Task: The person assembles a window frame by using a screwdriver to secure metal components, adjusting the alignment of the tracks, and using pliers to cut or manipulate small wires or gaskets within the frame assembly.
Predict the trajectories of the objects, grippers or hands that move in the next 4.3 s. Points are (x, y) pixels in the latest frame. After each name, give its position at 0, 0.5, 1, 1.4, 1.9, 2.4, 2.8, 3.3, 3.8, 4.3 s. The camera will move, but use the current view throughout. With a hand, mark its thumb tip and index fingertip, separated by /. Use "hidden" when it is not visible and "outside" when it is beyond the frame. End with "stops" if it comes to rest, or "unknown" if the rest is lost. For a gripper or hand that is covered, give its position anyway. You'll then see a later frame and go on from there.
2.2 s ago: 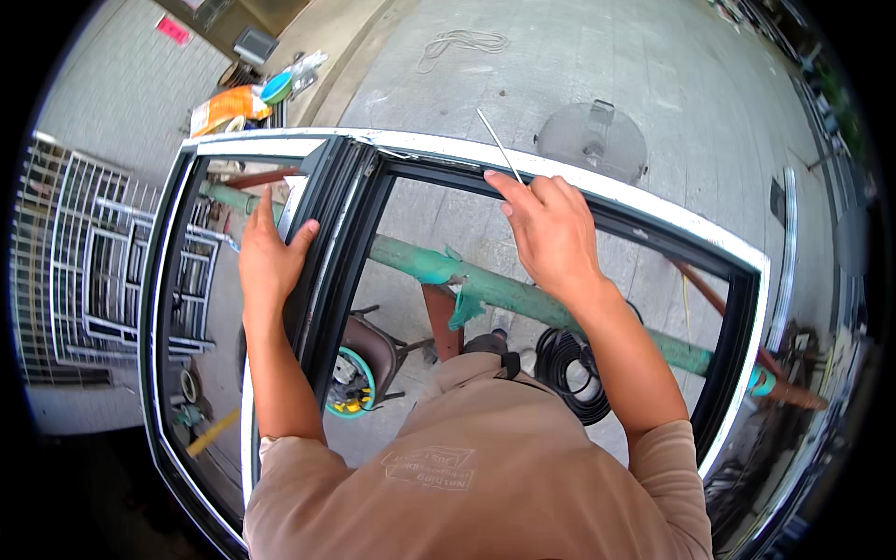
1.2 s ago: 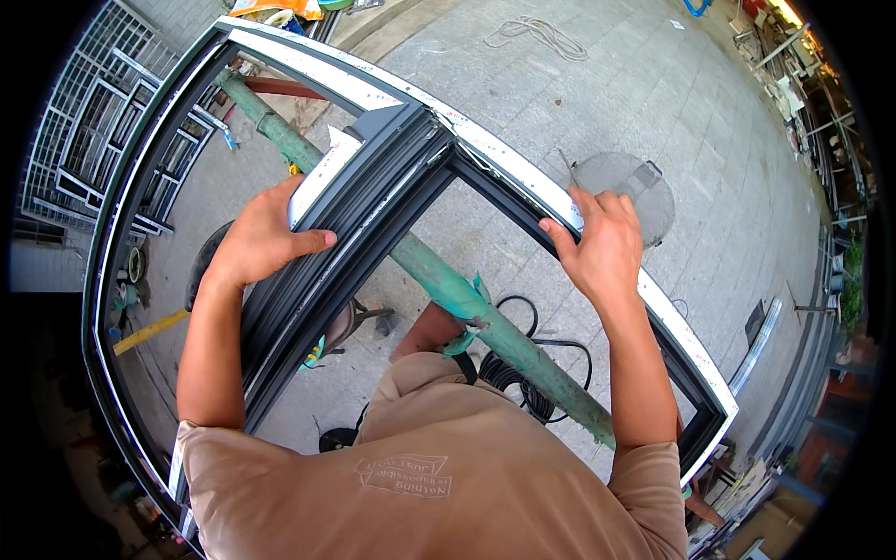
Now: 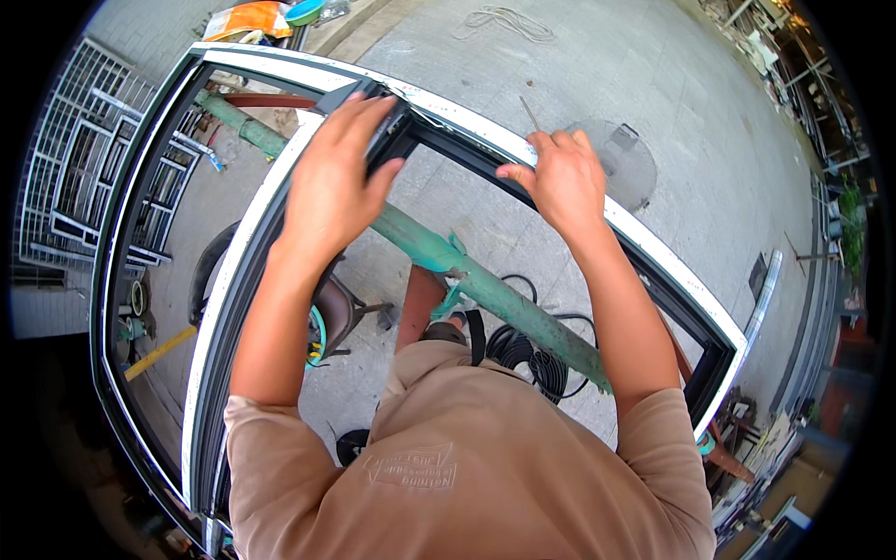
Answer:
yellow-handled screwdriver: (536, 126) (534, 124) (530, 125) (533, 131) (528, 129) (540, 117) (576, 233) (594, 272) (606, 266) hidden
left hand: (387, 161)/(384, 97) (483, 152)/(482, 116) (481, 152)/(476, 118) (477, 162)/(477, 125) (475, 164)/(473, 126) (473, 158)/(470, 122) (448, 133)/(456, 105) (446, 108)/(455, 79) (462, 110)/(462, 79) (458, 91)/(456, 71)
right hand: (504, 176)/(535, 148) (500, 178)/(532, 145) (506, 174)/(531, 143) (510, 182)/(530, 155) (511, 172)/(530, 153) (516, 171)/(531, 132) (560, 267)/(567, 245) (571, 293)/(577, 289) (576, 285)/(580, 283) (580, 292)/(585, 287)

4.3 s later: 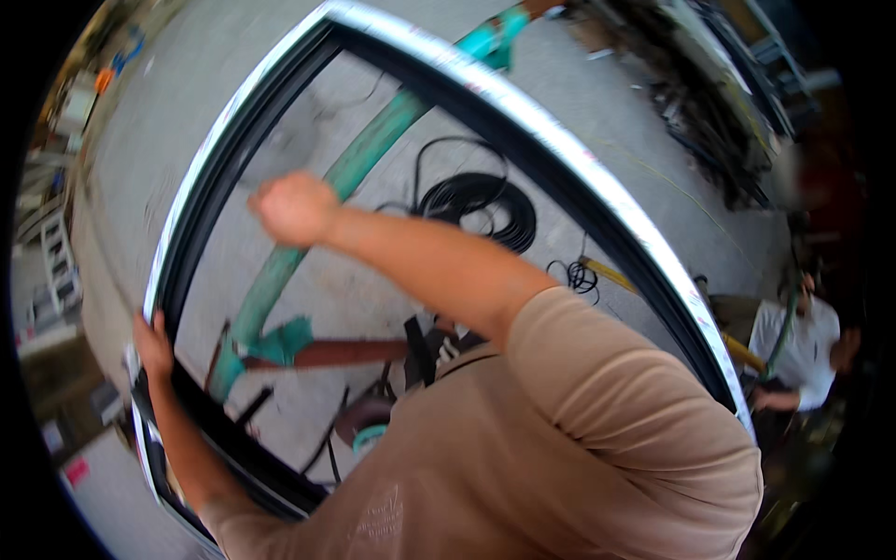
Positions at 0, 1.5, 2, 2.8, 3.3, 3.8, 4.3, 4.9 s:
yellow-handled screwdriver: hidden hidden (271, 193) (204, 313) (199, 316) (192, 327) stops
left hand: (157, 311)/(147, 308) (155, 310)/(140, 310) (167, 306)/(151, 309) (179, 298)/(161, 307) (177, 306)/(158, 312) stops
right hand: (274, 219)/(273, 212) (265, 213)/(276, 204) (274, 213)/(276, 204) (217, 335)/(215, 332) (217, 336)/(214, 333) (199, 357)/(197, 356) (190, 364)/(187, 361) (212, 355)/(210, 348)

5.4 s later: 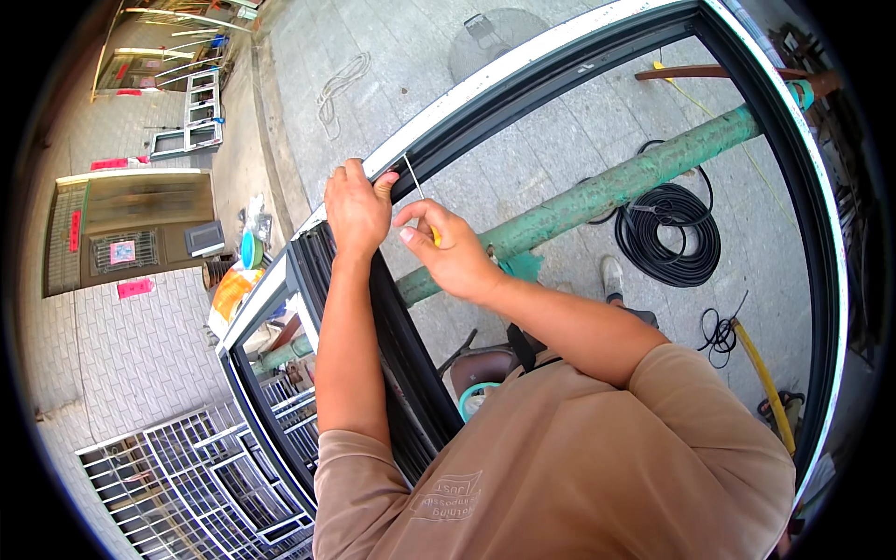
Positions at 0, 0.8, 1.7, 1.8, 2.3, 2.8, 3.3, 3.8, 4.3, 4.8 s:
yellow-handled screwdriver: (426, 207) (429, 195) (606, 277) (651, 278) (828, 290) (854, 260) (844, 254) (845, 242) (846, 245) (848, 256)
left hand: (393, 175)/(360, 173) (399, 167)/(365, 170) (398, 153)/(365, 153) (392, 155)/(362, 153) (375, 142)/(347, 139) (353, 166)/(321, 165) (353, 158)/(319, 152) (354, 149)/(321, 144) (355, 150)/(323, 145) (353, 159)/(318, 152)
right hand: (404, 232)/(396, 219) (421, 219)/(444, 228) (589, 294)/(601, 311) (637, 292)/(644, 313) (815, 297)/(813, 307) (852, 254)/(839, 266) (844, 252)/(829, 261) (845, 243)/(829, 247) (845, 246)/(831, 253) (847, 252)/(834, 264)

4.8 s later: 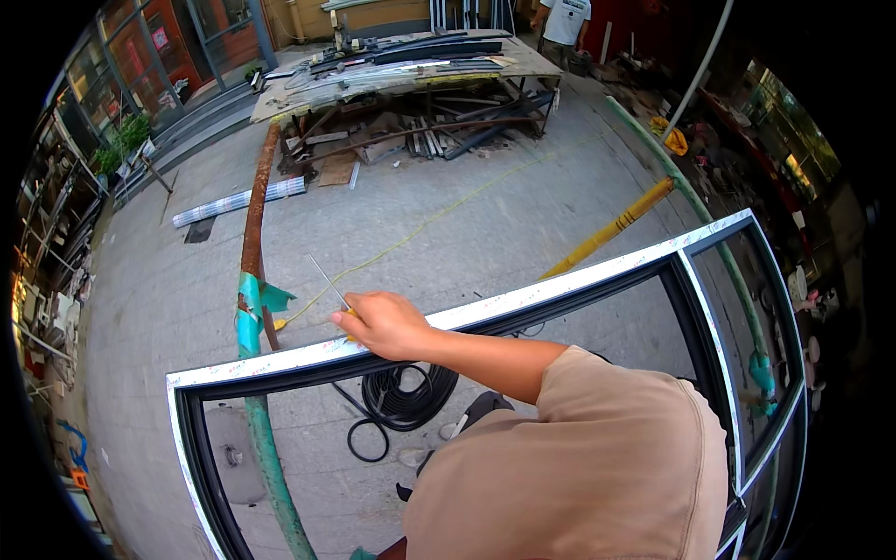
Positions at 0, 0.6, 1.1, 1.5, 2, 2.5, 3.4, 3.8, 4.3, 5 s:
yellow-handled screwdriver: (346, 304) (346, 300) (334, 294) (226, 300) (240, 302) (259, 309) (259, 269) (241, 324) (261, 512) (248, 514)
right hand: (335, 317)/(358, 319) (338, 315)/(361, 317) (320, 312)/(340, 315) (228, 323)/(245, 314) (244, 327)/(259, 320) (252, 304)/(266, 302) (256, 282)/(270, 284) (225, 321)/(238, 318) (262, 516)/(265, 512) (263, 524)/(265, 511)

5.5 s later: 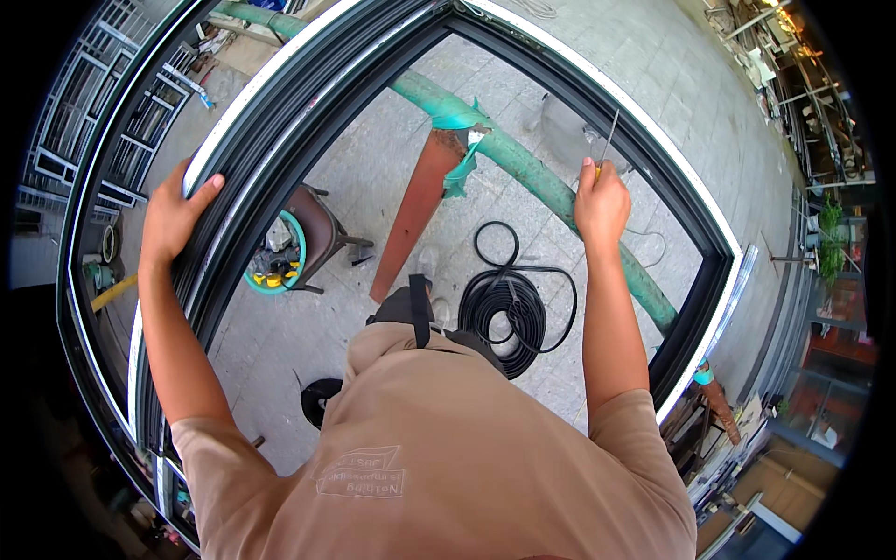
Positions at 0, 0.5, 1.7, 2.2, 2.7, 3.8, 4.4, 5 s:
yellow-handled screwdriver: (603, 157) (617, 156) hidden hidden (594, 168) hidden (483, 128) (479, 154)
yellow-handled snips: (277, 277) (277, 277) (278, 277) (275, 285) (363, 272) (466, 134) (556, 123) (620, 137)
left hand: (218, 179)/(196, 163) (224, 174)/(201, 161) (299, 269)/(298, 272) (281, 304)/(285, 300) (367, 313)/(376, 298) (454, 194)/(466, 179) (500, 127)/(500, 124) (520, 123)/(518, 111)

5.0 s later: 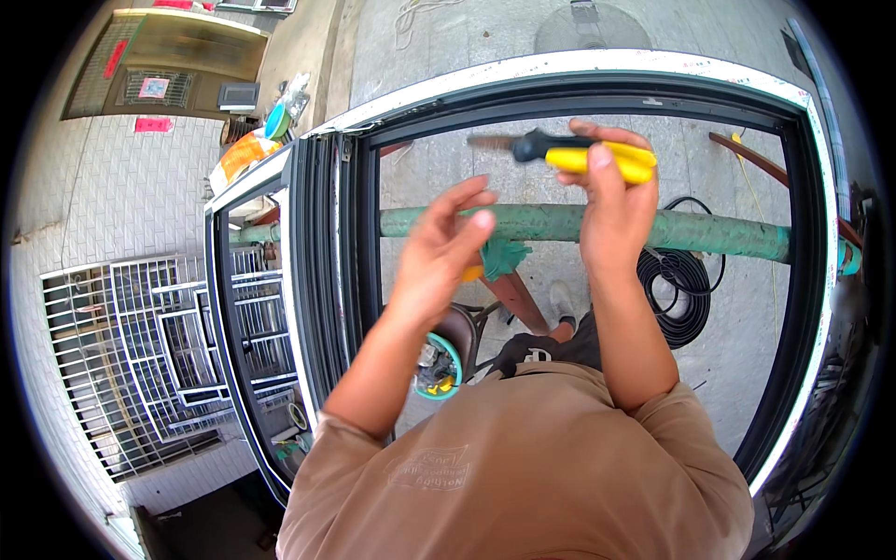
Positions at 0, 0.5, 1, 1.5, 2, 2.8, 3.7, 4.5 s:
yellow-handled screwdriver: (470, 269) (249, 225) hidden hidden hidden hidden hidden hidden
yellow-handled snips: (560, 150) (559, 101) (523, 97) (565, 104) (532, 94) (533, 100) (479, 153) (448, 194)
left hand: (476, 212)/(474, 186) (290, 228)/(259, 217) (315, 230)/(300, 227) (318, 226)/(301, 230) (319, 231)/(302, 230) (322, 227)/(305, 228) (328, 228)/(307, 226) (317, 254)/(298, 248)
right hand: (598, 145)/(597, 130) (605, 91)/(598, 100) (571, 82)/(570, 91) (599, 93)/(589, 93) (582, 83)/(569, 83) (577, 93)/(561, 89) (494, 128)/(501, 111) (432, 241)/(433, 213)

